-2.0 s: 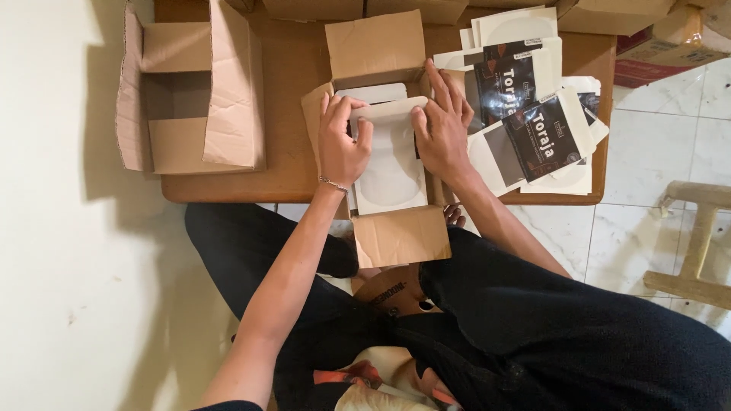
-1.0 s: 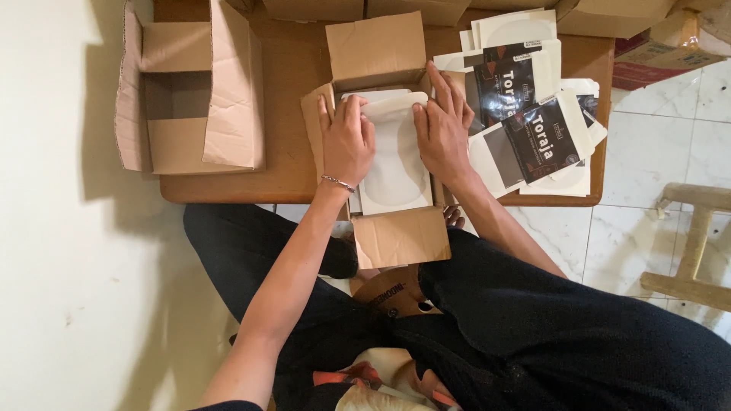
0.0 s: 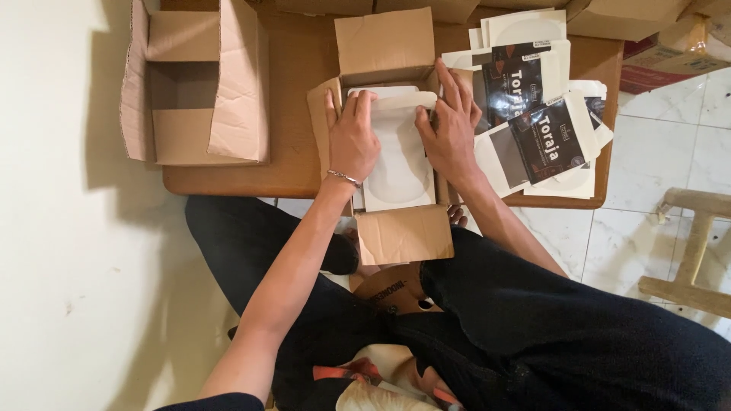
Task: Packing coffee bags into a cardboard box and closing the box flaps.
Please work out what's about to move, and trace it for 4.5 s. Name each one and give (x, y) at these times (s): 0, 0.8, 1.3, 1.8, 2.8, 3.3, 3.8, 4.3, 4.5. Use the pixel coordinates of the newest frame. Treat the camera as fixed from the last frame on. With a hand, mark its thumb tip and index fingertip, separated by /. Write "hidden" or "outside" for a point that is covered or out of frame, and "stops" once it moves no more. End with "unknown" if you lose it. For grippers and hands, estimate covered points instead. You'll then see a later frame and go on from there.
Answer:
left hand: (360, 122)/(374, 99) (357, 111)/(370, 96) (359, 107)/(365, 86) (352, 109)/(370, 119) (348, 115)/(360, 128) stops
right hand: (420, 113)/(431, 127) (422, 110)/(427, 125) (429, 107)/(411, 113) (418, 108)/(410, 80) (424, 106)/(419, 122) (421, 103)/(422, 124) (419, 104)/(423, 126) (420, 104)/(423, 125) (407, 111)/(417, 121)

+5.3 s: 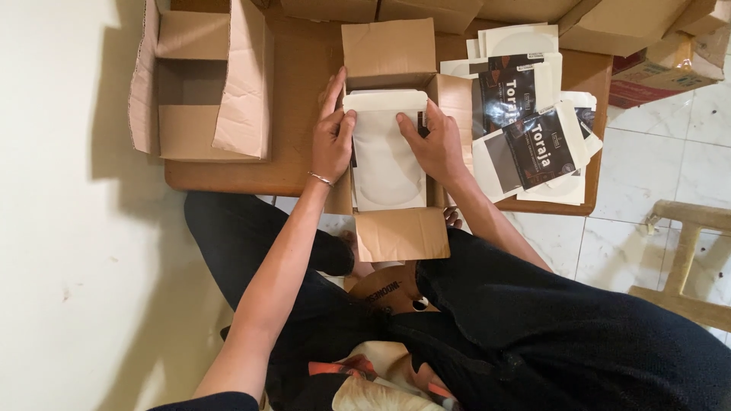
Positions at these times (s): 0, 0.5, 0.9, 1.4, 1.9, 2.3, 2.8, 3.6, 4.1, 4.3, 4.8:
left hand: (353, 114)/(364, 128) (353, 113)/(365, 128) (353, 113)/(364, 129) (353, 115)/(362, 131) (353, 115)/(361, 132) (355, 115)/(360, 135) (354, 116)/(362, 134) (354, 115)/(360, 135) (356, 116)/(362, 135) (356, 113)/(364, 131) (354, 117)/(367, 110)
right hand: (401, 118)/(408, 118) (402, 117)/(406, 115) (416, 112)/(412, 122) (417, 109)/(419, 130) (418, 109)/(417, 128) (417, 111)/(418, 125) (412, 115)/(412, 122) (413, 116)/(413, 121) (403, 123)/(406, 112) (407, 115)/(415, 124) (416, 109)/(425, 129)

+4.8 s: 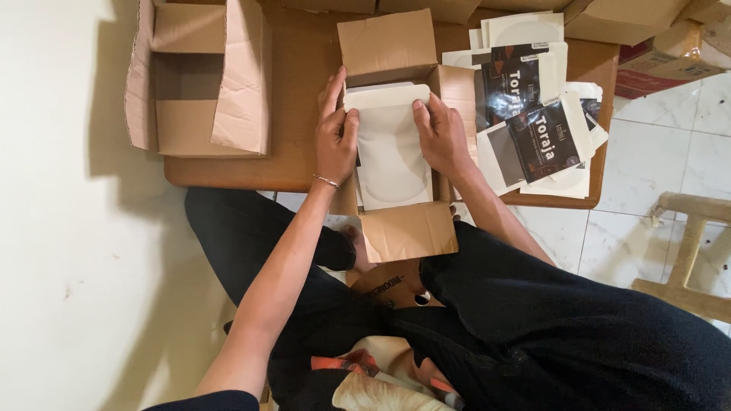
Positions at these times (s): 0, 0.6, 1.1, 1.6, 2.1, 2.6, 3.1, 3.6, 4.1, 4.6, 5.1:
left hand: (354, 113)/(368, 105) (361, 109)/(373, 102) (360, 106)/(375, 111) (361, 103)/(367, 103) (358, 106)/(363, 83) (355, 104)/(364, 87) (357, 106)/(368, 98) (360, 106)/(370, 112) (361, 104)/(372, 111) (361, 104)/(371, 104) (360, 105)/(370, 102)
right hand: (418, 104)/(427, 124) (426, 94)/(426, 113) (425, 90)/(434, 116) (423, 97)/(430, 116) (416, 99)/(427, 117) (415, 95)/(425, 116) (418, 95)/(429, 117) (404, 103)/(414, 103) (411, 94)/(429, 112) (412, 94)/(437, 123) (411, 97)/(413, 108)

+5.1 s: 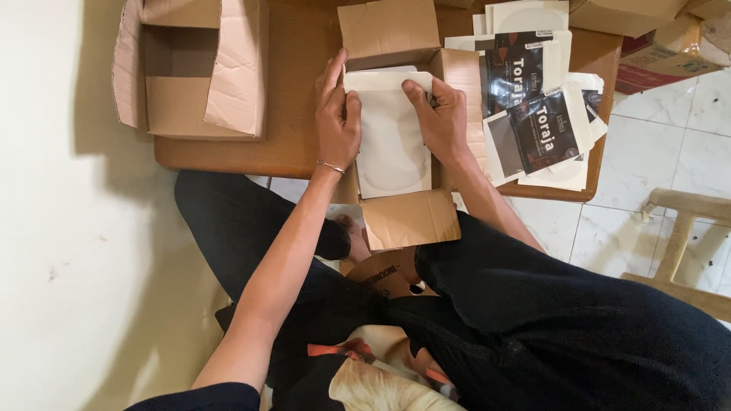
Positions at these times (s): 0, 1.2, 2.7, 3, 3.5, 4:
left hand: (354, 93)/(364, 90) (355, 93)/(363, 101) (354, 93)/(364, 93) (354, 94)/(365, 86) (353, 95)/(361, 75) (355, 95)/(363, 74)

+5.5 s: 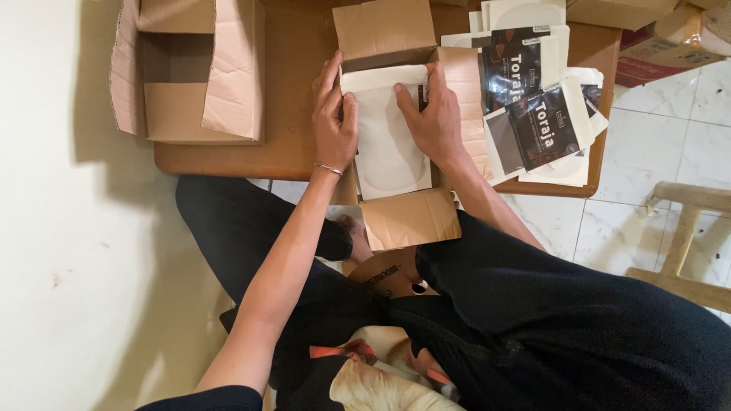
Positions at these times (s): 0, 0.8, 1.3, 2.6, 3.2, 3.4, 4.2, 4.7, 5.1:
left hand: (351, 94)/(354, 66) (353, 94)/(354, 67) (352, 95)/(360, 77) (352, 94)/(361, 73) (353, 96)/(356, 68) (354, 95)/(363, 77) (371, 100)/(371, 105) (371, 100)/(367, 114) (369, 100)/(367, 110)
right hand: (399, 89)/(416, 73) (417, 89)/(424, 70) (417, 89)/(423, 74) (397, 90)/(423, 69) (388, 93)/(417, 71) (408, 89)/(431, 64) (389, 92)/(417, 70) (391, 92)/(418, 70) (403, 93)/(417, 71)

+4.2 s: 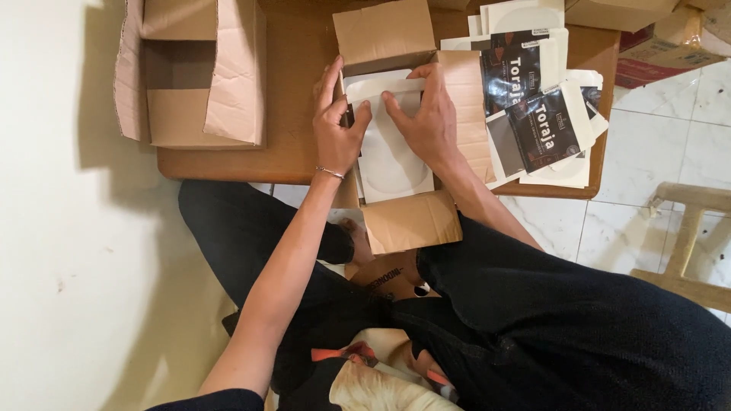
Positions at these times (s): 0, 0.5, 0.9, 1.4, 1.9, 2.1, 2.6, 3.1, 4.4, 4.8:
left hand: (369, 105)/(369, 110) (369, 106)/(366, 119) (367, 106)/(365, 116) (375, 113)/(360, 123) (375, 105)/(369, 104) (372, 111)/(369, 106) (373, 111)/(372, 112) (374, 111)/(372, 104) (374, 110)/(370, 108) (363, 105)/(364, 114)
right hand: (387, 97)/(414, 76) (388, 97)/(414, 75) (400, 98)/(413, 76) (397, 97)/(414, 73) (373, 99)/(416, 77) (387, 97)/(412, 75) (388, 98)/(412, 73) (387, 101)/(409, 72) (374, 103)/(408, 75) (411, 100)/(407, 73)

